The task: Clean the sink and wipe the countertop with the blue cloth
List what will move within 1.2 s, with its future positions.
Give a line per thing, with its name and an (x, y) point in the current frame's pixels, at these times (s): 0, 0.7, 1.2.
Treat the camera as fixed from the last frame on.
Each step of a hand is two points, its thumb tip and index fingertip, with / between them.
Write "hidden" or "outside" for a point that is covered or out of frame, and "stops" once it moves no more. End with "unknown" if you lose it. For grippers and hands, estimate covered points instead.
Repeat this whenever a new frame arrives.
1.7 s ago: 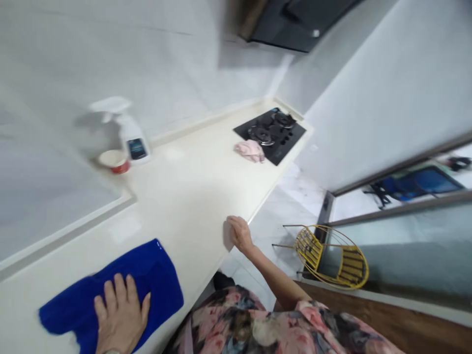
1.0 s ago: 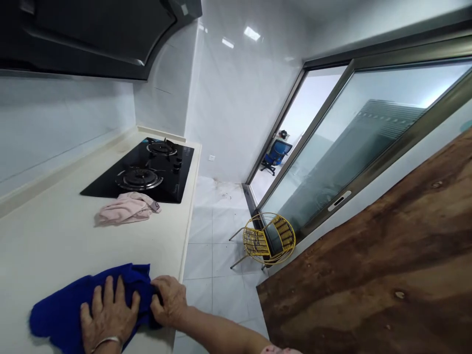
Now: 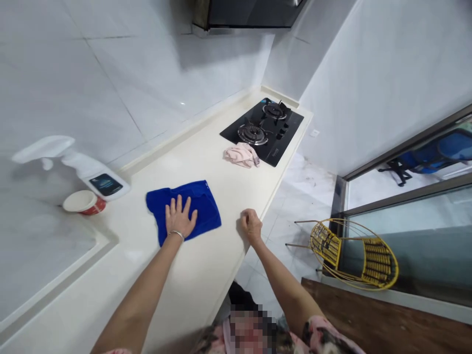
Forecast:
blue cloth: (183, 209) (228, 217) (185, 179)
left hand: (195, 210)/(189, 198) (239, 216)/(240, 205) (193, 176)/(188, 168)
right hand: (246, 217)/(244, 214) (259, 216)/(254, 213) (253, 218)/(248, 216)

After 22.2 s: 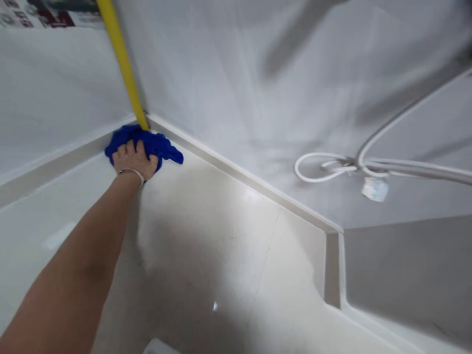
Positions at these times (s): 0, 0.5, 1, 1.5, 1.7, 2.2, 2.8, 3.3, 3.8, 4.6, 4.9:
blue cloth: (139, 148) (210, 173) (307, 236) (301, 323) (303, 350) (301, 254) (307, 237) (310, 313) outside (331, 323) (292, 329)
left hand: (153, 154)/(138, 140) (230, 188)/(218, 175) (313, 257)/(311, 239) outside/(305, 334) outside/(310, 336) (309, 260)/(311, 245) (318, 241)/(318, 230) (320, 337)/(315, 299) outside (339, 335)/(331, 303) outside/(287, 311)

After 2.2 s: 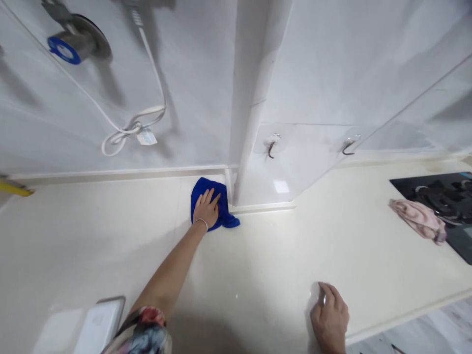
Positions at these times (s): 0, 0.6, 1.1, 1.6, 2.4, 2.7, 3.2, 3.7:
blue cloth: (212, 204) (212, 190) (222, 233) (290, 283) (243, 229) (212, 249) (291, 294) (246, 310)
left hand: (216, 203)/(219, 193) (217, 188)/(220, 181) (231, 241)/(227, 223) (298, 305)/(303, 280) (245, 232)/(242, 218) (220, 257)/(208, 242) (299, 314)/(294, 285) (240, 321)/(241, 295)
right hand: (319, 304)/(320, 284) (321, 303)/(322, 284) (320, 297)/(319, 280) (319, 296)/(317, 276) (323, 300)/(320, 283) (324, 301)/(322, 283) (323, 308)/(321, 287) (328, 310)/(325, 292)

